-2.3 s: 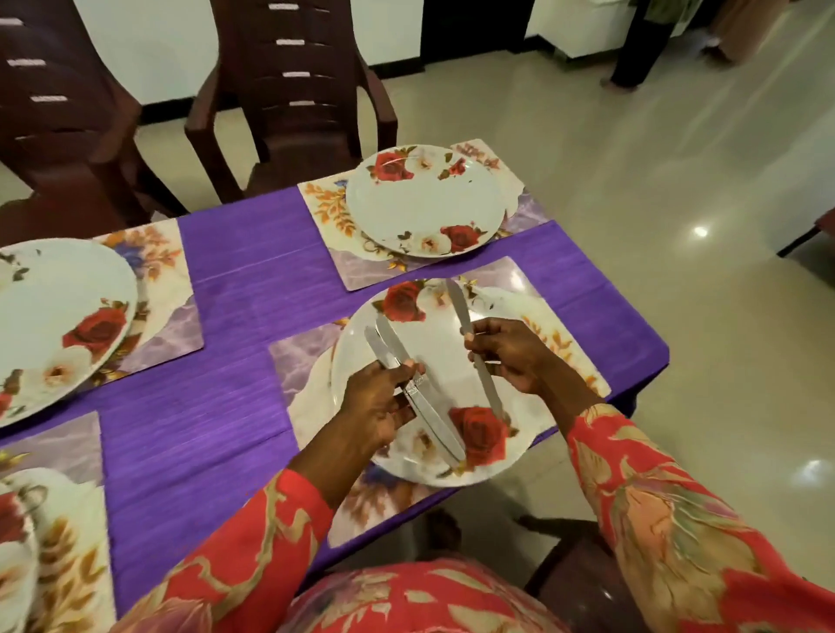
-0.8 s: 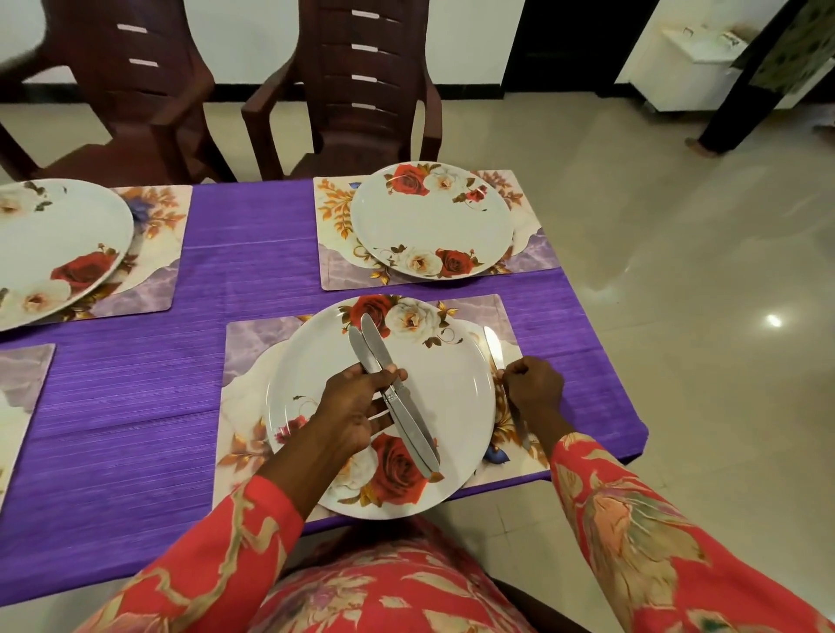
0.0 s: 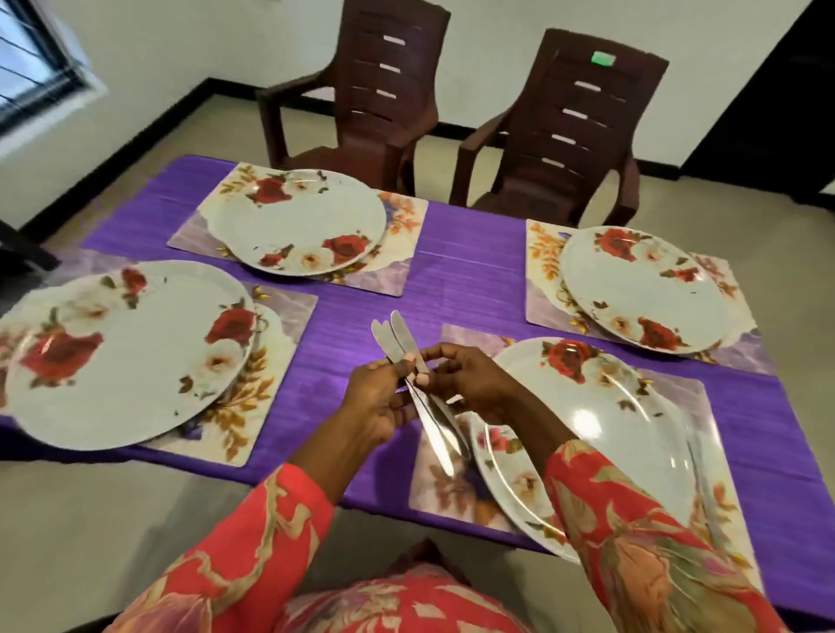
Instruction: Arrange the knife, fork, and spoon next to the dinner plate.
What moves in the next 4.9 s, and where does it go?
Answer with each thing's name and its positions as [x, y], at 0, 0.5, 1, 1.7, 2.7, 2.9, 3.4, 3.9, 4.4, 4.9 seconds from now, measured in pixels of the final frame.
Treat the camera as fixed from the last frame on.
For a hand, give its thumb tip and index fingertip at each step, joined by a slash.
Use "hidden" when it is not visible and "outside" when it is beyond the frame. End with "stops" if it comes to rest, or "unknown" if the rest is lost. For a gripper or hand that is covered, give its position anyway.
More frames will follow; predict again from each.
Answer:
steel table knife: [428, 385] [268, 385] [258, 378] [258, 384] [255, 350] stops
steel table knife: [420, 395] [196, 353] [139, 361] [128, 357] [34, 294] outside outside outside [9, 87] [151, 73]
steel table knife: [414, 398] [181, 359] [126, 367] [119, 365] [23, 301] outside outside outside [1, 93] [149, 80]
left hand: [415, 358]/[421, 361] [193, 316]/[199, 315] [132, 323]/[149, 327] [119, 318]/[137, 321] [25, 268]/[22, 264] outside outside outside [8, 80]/[14, 76] [158, 69]/[165, 71]
right hand: [413, 380]/[411, 364] [259, 361]/[259, 355] [251, 364]/[276, 363] [258, 366]/[274, 364] [19, 263]/[22, 265] outside outside outside [0, 80]/[1, 66] [149, 68]/[162, 59]

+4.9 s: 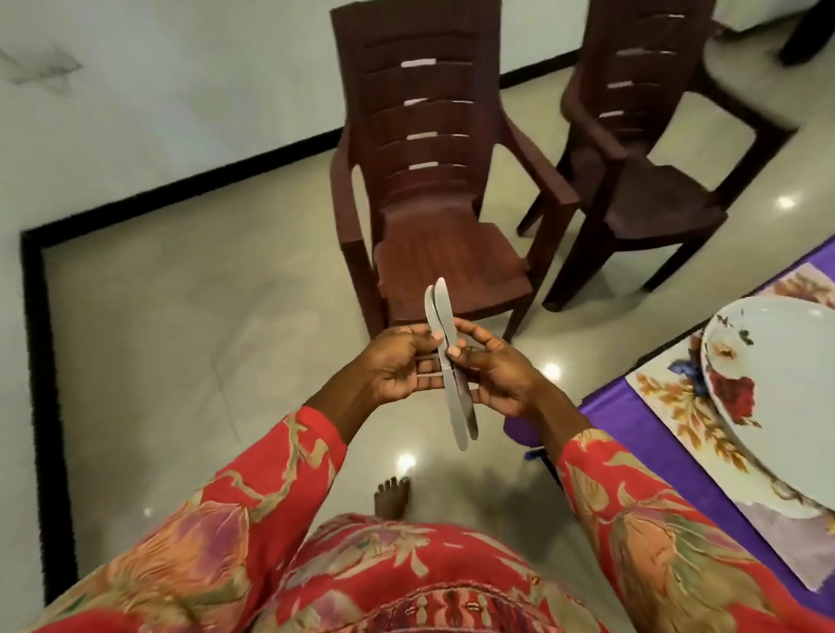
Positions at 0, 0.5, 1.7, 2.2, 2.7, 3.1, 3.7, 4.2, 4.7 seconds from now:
steel table knife: [458, 358] [520, 272] [786, 254] outside [712, 457] [721, 437] stops
steel table knife: [446, 368] [508, 278] [761, 255] outside outside outside outside outside outside
left hand: [441, 341]/[457, 335] [509, 259]/[530, 254] [793, 250]/[808, 256] outside outside outside outside outside outside
right hand: [445, 352]/[441, 322] [513, 263]/[515, 241] [791, 254]/[812, 246] outside [717, 474]/[721, 483] [734, 467]/[726, 465] [724, 471]/[719, 473] outside outside

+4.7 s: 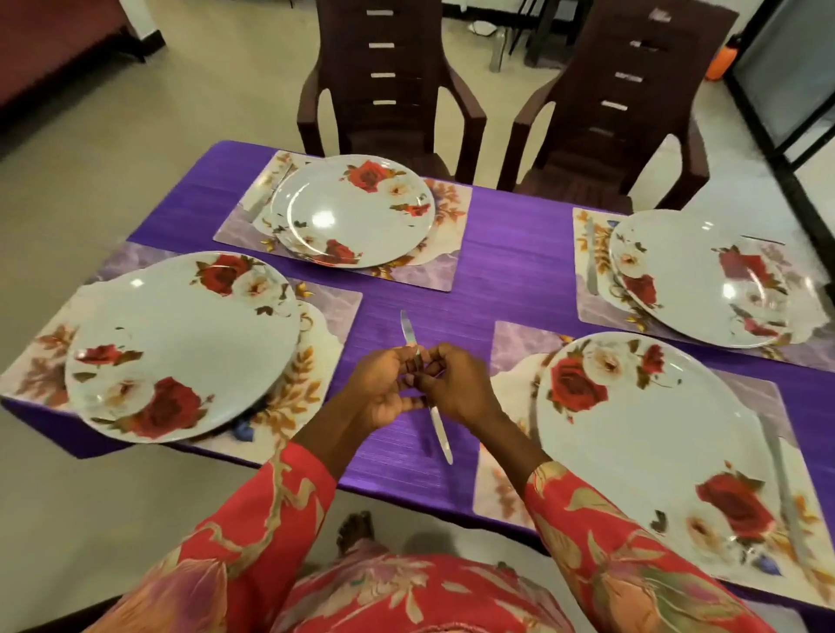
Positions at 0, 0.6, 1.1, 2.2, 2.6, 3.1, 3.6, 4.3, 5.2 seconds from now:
steel table knife: [427, 388] [307, 369] [298, 374] [298, 372] [298, 372] hidden hidden hidden hidden
left hand: [419, 351]/[438, 355] [265, 323]/[285, 328] [248, 324]/[264, 328] [387, 309]/[399, 322] [579, 334]/[597, 363] outside/[834, 439] outside outside outside
right hand: [412, 376]/[418, 366] [308, 367]/[305, 362] [314, 360]/[319, 355] [429, 329]/[427, 355] [630, 355]/[617, 370] outside outside outside outside

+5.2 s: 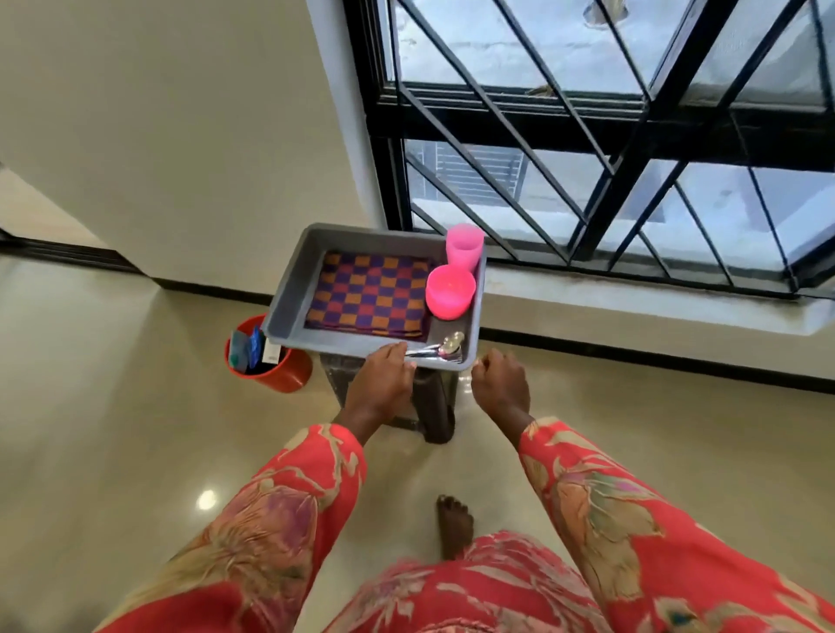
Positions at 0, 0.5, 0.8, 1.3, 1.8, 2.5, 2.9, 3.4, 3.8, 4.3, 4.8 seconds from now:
steel fork: hidden hidden hidden hidden hidden hidden [409, 344] [400, 287] [376, 303] [232, 405] [111, 555]
steel fork: hidden hidden hidden hidden hidden hidden [413, 353] [408, 295] [393, 311] [268, 415] [169, 554]
steel fork: hidden hidden hidden hidden hidden hidden [413, 353] [409, 296] [393, 314] [267, 420] [168, 557]
steel fork: hidden hidden hidden hidden hidden hidden [413, 353] [410, 297] [395, 315] [266, 424] [167, 561]
left hand: [410, 357]/[403, 339] [399, 328]/[399, 333] [390, 335]/[390, 343] [412, 357]/[419, 360] [416, 358]/[417, 357] [418, 359]/[415, 358] [408, 352]/[404, 355] [394, 317]/[397, 322] [385, 321]/[383, 337] [281, 395]/[276, 402] [168, 554]/[164, 567]
right hand: [481, 362]/[484, 368] [462, 342]/[463, 346] [440, 346]/[441, 350] [433, 356]/[432, 357] [429, 356]/[430, 357] [431, 366]/[433, 365] [424, 348]/[424, 351] [422, 293]/[419, 309] [389, 309]/[381, 305] [275, 398]/[269, 402] [185, 557]/[186, 533]

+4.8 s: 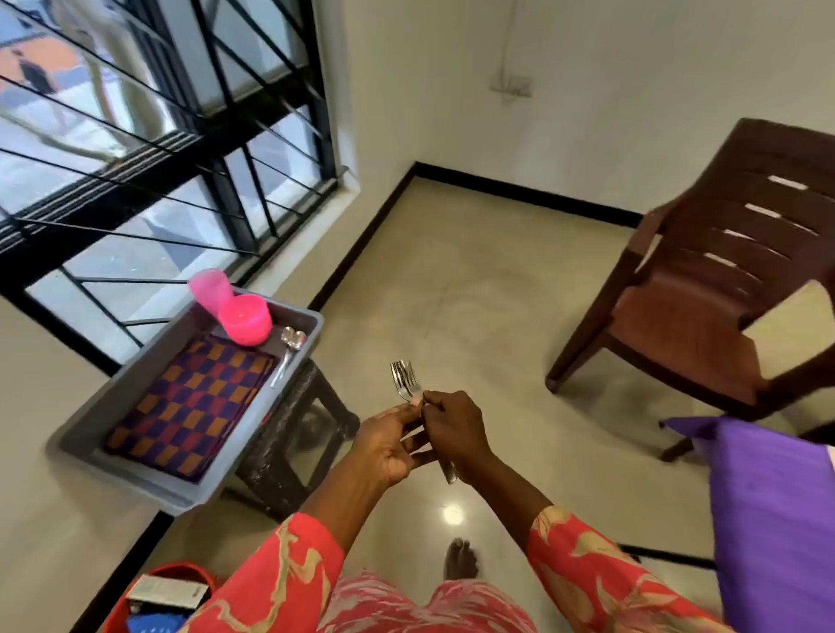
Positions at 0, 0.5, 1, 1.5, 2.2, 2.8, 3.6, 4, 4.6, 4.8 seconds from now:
steel fork: [420, 415] [533, 491] outside outside outside outside outside stops
steel fork: [424, 416] [535, 493] outside outside outside outside outside outside outside outside
steel fork: [425, 418] [536, 494] outside outside outside outside outside outside outside outside
steel fork: [428, 418] [538, 494] outside outside outside outside outside outside outside outside
left hand: [424, 406]/[432, 406] [531, 485]/[542, 477] outside outside outside outside outside outside outside outside
right hand: [427, 405]/[410, 415] [529, 482]/[529, 472] outside outside outside outside outside outside outside outside

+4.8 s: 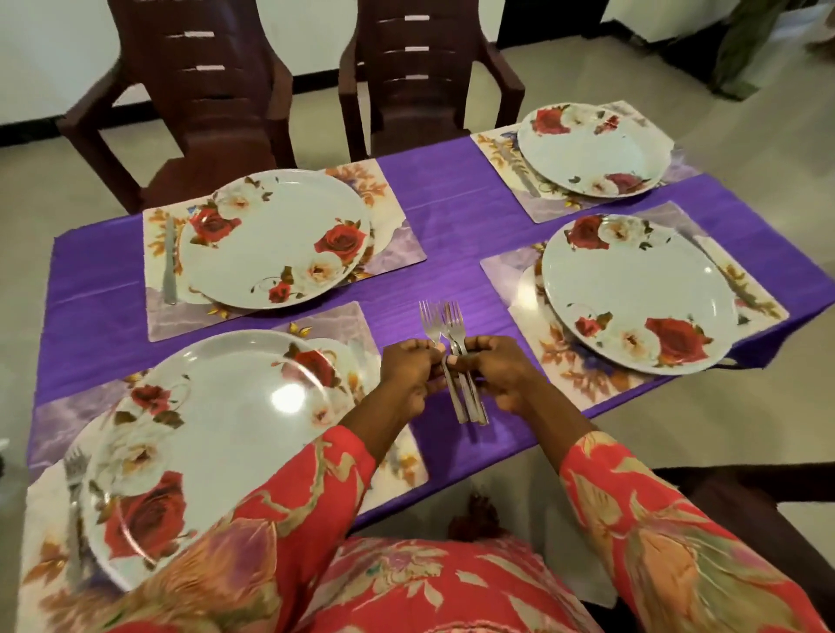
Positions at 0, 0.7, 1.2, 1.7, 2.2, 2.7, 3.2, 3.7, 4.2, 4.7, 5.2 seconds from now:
steel fork: [444, 362] [553, 325] [550, 332] [562, 331] [562, 331] [562, 331] hidden hidden hidden hidden hidden
steel fork: [462, 363] [598, 313] [600, 307] [547, 309] [372, 346] [169, 423] [46, 490] outside outside outside outside
steel fork: [468, 363] [606, 313] [607, 307] [554, 307] [388, 339] [207, 410] [82, 471] outside outside outside outside
left hand: [443, 352]/[438, 347] [547, 318]/[550, 316] [537, 319]/[536, 324] [523, 300]/[533, 297] [375, 338]/[370, 327] [171, 407]/[167, 396] [54, 474]/[33, 466] outside outside outside outside
right hand: [447, 364]/[447, 352] [589, 317]/[589, 307] [593, 309]/[589, 300] [541, 310]/[542, 302] [370, 340]/[369, 333] [174, 414]/[189, 400] [56, 474]/[54, 468] outside outside outside outside

